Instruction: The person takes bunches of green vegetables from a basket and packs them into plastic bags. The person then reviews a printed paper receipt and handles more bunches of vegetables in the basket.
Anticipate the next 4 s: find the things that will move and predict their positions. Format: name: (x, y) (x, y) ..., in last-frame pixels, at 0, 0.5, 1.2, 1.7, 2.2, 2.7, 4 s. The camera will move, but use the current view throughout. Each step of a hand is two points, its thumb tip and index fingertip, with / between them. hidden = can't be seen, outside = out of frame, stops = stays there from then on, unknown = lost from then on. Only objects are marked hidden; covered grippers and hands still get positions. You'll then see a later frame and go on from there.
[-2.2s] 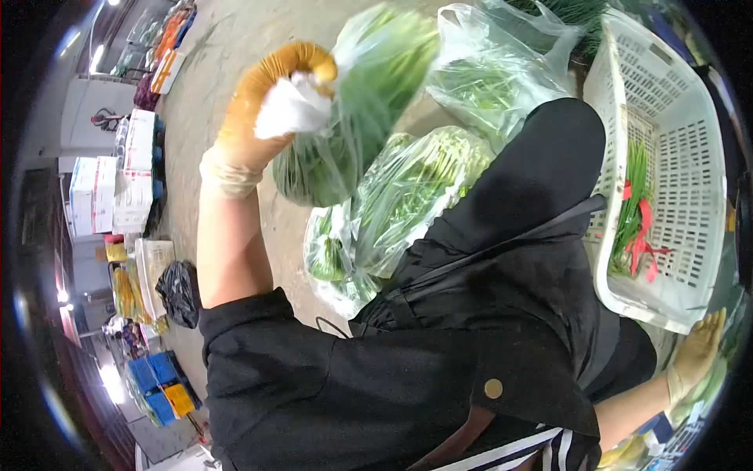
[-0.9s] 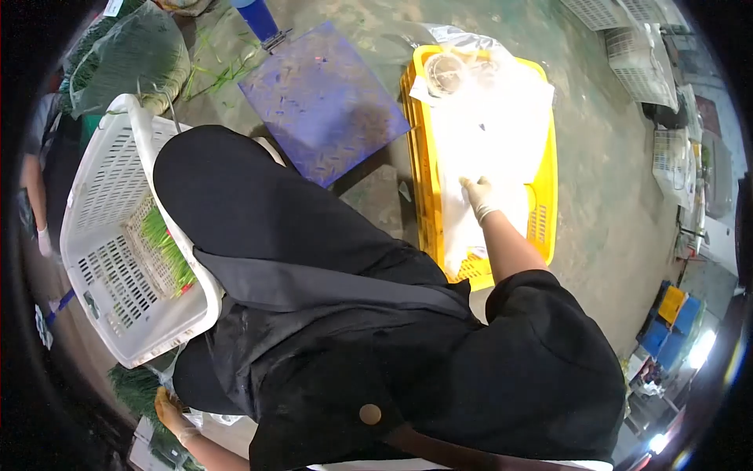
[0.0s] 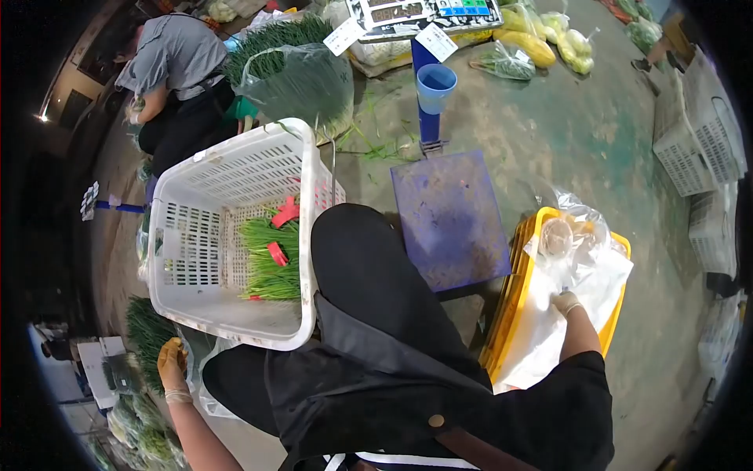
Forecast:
clear plastic bag: hidden (529, 333) (570, 357) (581, 349) (589, 326) (229, 282) (205, 249)
left hand: (172, 342)/(176, 339) (180, 332)/(184, 328) (185, 324)/(190, 318) (185, 307)/(187, 299) (201, 306)/(206, 298) (221, 312)/(230, 287) (194, 279)/(204, 293)
right hand: (552, 297)/(557, 296) (524, 307)/(523, 313) (540, 346)/(553, 345) (592, 350)/(604, 345) (605, 322)/(606, 328) (249, 364)/(237, 351) (210, 213)/(211, 230)

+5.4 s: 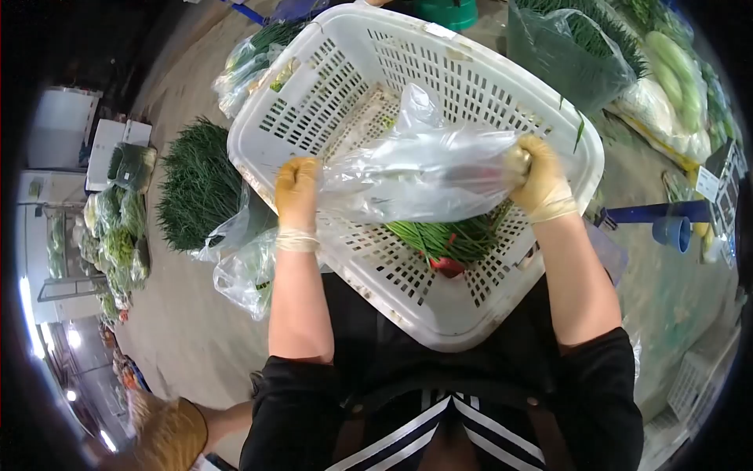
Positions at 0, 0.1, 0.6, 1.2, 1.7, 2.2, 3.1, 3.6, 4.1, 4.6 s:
clear plastic bag: (418, 171) (421, 186) (336, 159) (265, 147) (282, 147) (278, 151) (382, 170) (390, 168) (399, 165) (409, 163)
bunch of garlic chives: (462, 208) (462, 208) (462, 208) (406, 148) (407, 145) (437, 177) (511, 242) (466, 238) (450, 178) (468, 186)
left hand: (311, 162)/(305, 160) (343, 168)/(318, 147) (262, 163)/(267, 155) (236, 176)/(245, 166) (235, 173)/(245, 158) (238, 168)/(247, 157) (342, 160)/(324, 148) (460, 235)/(485, 211) (408, 215)/(440, 171) (478, 215)/(467, 179)
right hand: (518, 133)/(516, 139) (500, 137)/(500, 149) (471, 154)/(481, 148) (380, 173)/(389, 148) (379, 149)/(402, 119) (409, 141)/(416, 134) (626, 160)/(609, 113) (478, 135)/(451, 130) (500, 159)/(466, 119) (458, 159)/(458, 134)

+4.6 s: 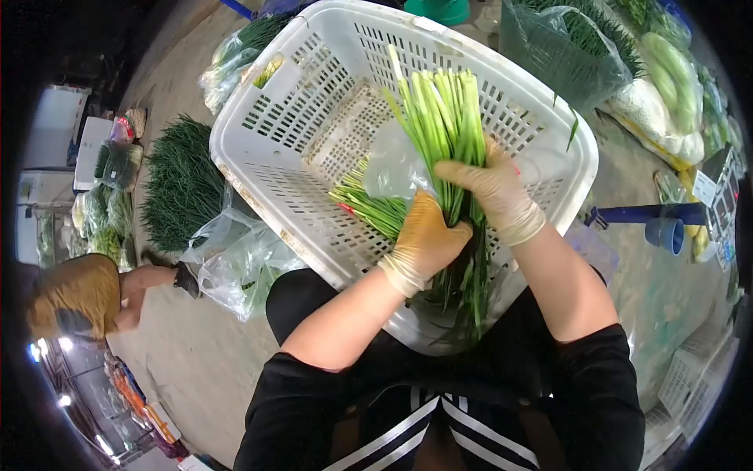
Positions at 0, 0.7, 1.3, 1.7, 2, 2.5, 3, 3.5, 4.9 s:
clear plastic bag: (394, 162) (391, 170) (375, 170) (382, 140) (400, 155) (370, 138) (306, 102) (378, 101) (474, 190)
bunch of garlic chives: (456, 188) (460, 194) (468, 188) (470, 198) (463, 195) (467, 198) (425, 227) (438, 226) (459, 178)
left hand: (466, 218)/(455, 180) (439, 184)/(455, 173) (464, 216)/(425, 159) (435, 186)/(415, 161) (440, 178)/(422, 174) (335, 131)/(344, 129) (333, 150)/(326, 125) (364, 188)/(363, 155) (447, 311)/(477, 271)
right hand: (446, 159)/(446, 132) (494, 136)/(467, 126) (459, 153)/(439, 127) (488, 152)/(455, 129) (484, 163)/(447, 121) (465, 204)/(440, 146) (404, 220)/(379, 191) (420, 178)/(409, 170) (497, 85)/(479, 79)

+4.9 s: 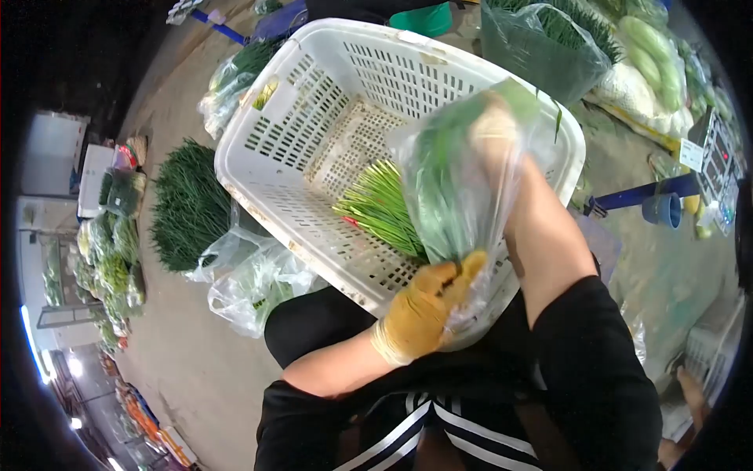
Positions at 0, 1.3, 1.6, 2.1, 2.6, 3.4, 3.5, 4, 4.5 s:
clear plastic bag: (465, 183) (343, 189) (349, 191) (354, 200) (356, 209) (266, 185) (273, 182) (294, 179) (280, 186)
bunch of garlic chives: (453, 177) (336, 200) (340, 205) (349, 214) (352, 221) (265, 186) (272, 184) (295, 183) (281, 187)
bunch of garlic chives: hidden (370, 240) (370, 240) (370, 240) (370, 240) (370, 240) (370, 240) (359, 193) (368, 208)
red ribbon tie: hidden hidden hidden hidden (402, 176) (402, 176) (402, 176) (398, 193) (395, 209)
few loose chive stalks: hidden hidden hidden (353, 239) (358, 223) (357, 155) (348, 157) stops
left hand: (451, 300)/(475, 256) (313, 195)/(314, 175) (327, 207)/(335, 194) (328, 191)/(333, 177) (328, 191)/(327, 190) (218, 167)/(226, 157) (215, 177)/(222, 166) (230, 198)/(240, 178) (227, 201)/(235, 183)
right hand: (479, 87)/(463, 83) (381, 180)/(383, 193) (396, 174)/(394, 177) (433, 173)/(434, 173) (419, 123)/(418, 121) (408, 162)/(410, 165) (397, 161)/(400, 164) (369, 197)/(373, 172) (367, 215)/(367, 201)

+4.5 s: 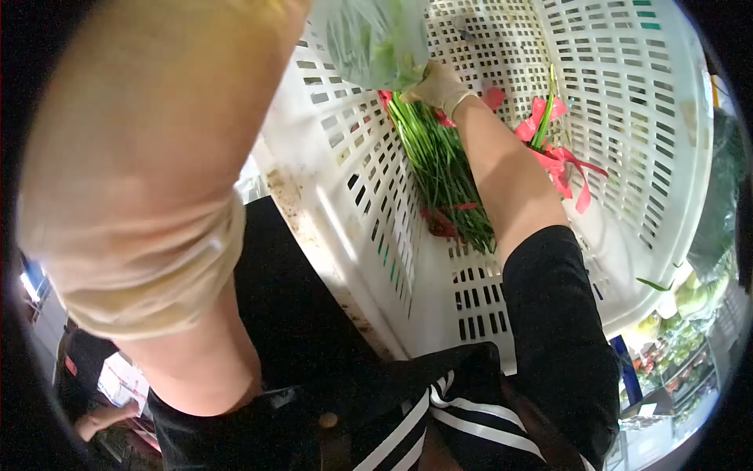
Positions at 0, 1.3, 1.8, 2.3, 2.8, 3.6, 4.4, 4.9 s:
clear plastic bag: (371, 41) (109, 440) (101, 421) (477, 214) (640, 230) (512, 132) (667, 304) (616, 361)
bunch of garlic chives: (371, 45) (109, 440) (102, 420) (475, 218) (478, 191) (479, 176) hidden hidden
bunch of garlic chives: (445, 130) (421, 166) (426, 183) (584, 364) (572, 393) (620, 369) (597, 385) (595, 402)
red ribbon tie: (447, 118) hidden hidden (481, 253) (559, 209) (542, 17) (572, 163) (572, 163)
right hand: (408, 96)/(418, 72) (406, 120)/(407, 111) (405, 127)/(402, 127) (631, 356)/(648, 334) (612, 444)/(623, 422) (631, 465)/(639, 456) (629, 459)/(645, 454) (637, 436)/(654, 427)

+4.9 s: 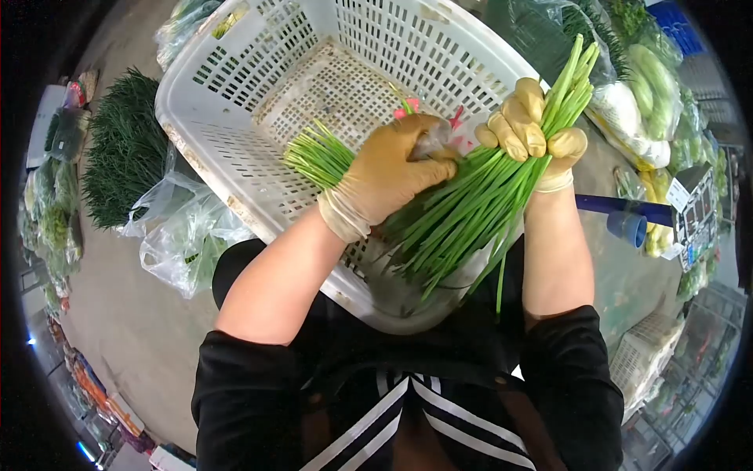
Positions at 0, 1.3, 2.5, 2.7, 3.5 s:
clear plastic bag: (433, 141) (510, 123) (385, 181) (380, 193) (608, 391)
bunch of garlic chives: hidden hidden (344, 210) (369, 211) (550, 419)
bunch of garlic chives: (494, 188) (390, 214) (401, 173) (399, 176) (637, 382)
left hand: (452, 167)/(448, 130) (417, 177)/(448, 103) (333, 144)/(351, 131) (317, 144)/(322, 146) unknown
right hand: (571, 149)/(538, 113) (429, 111)/(407, 109) (430, 143)/(430, 145) (455, 187)/(455, 184) (672, 323)/(680, 311)

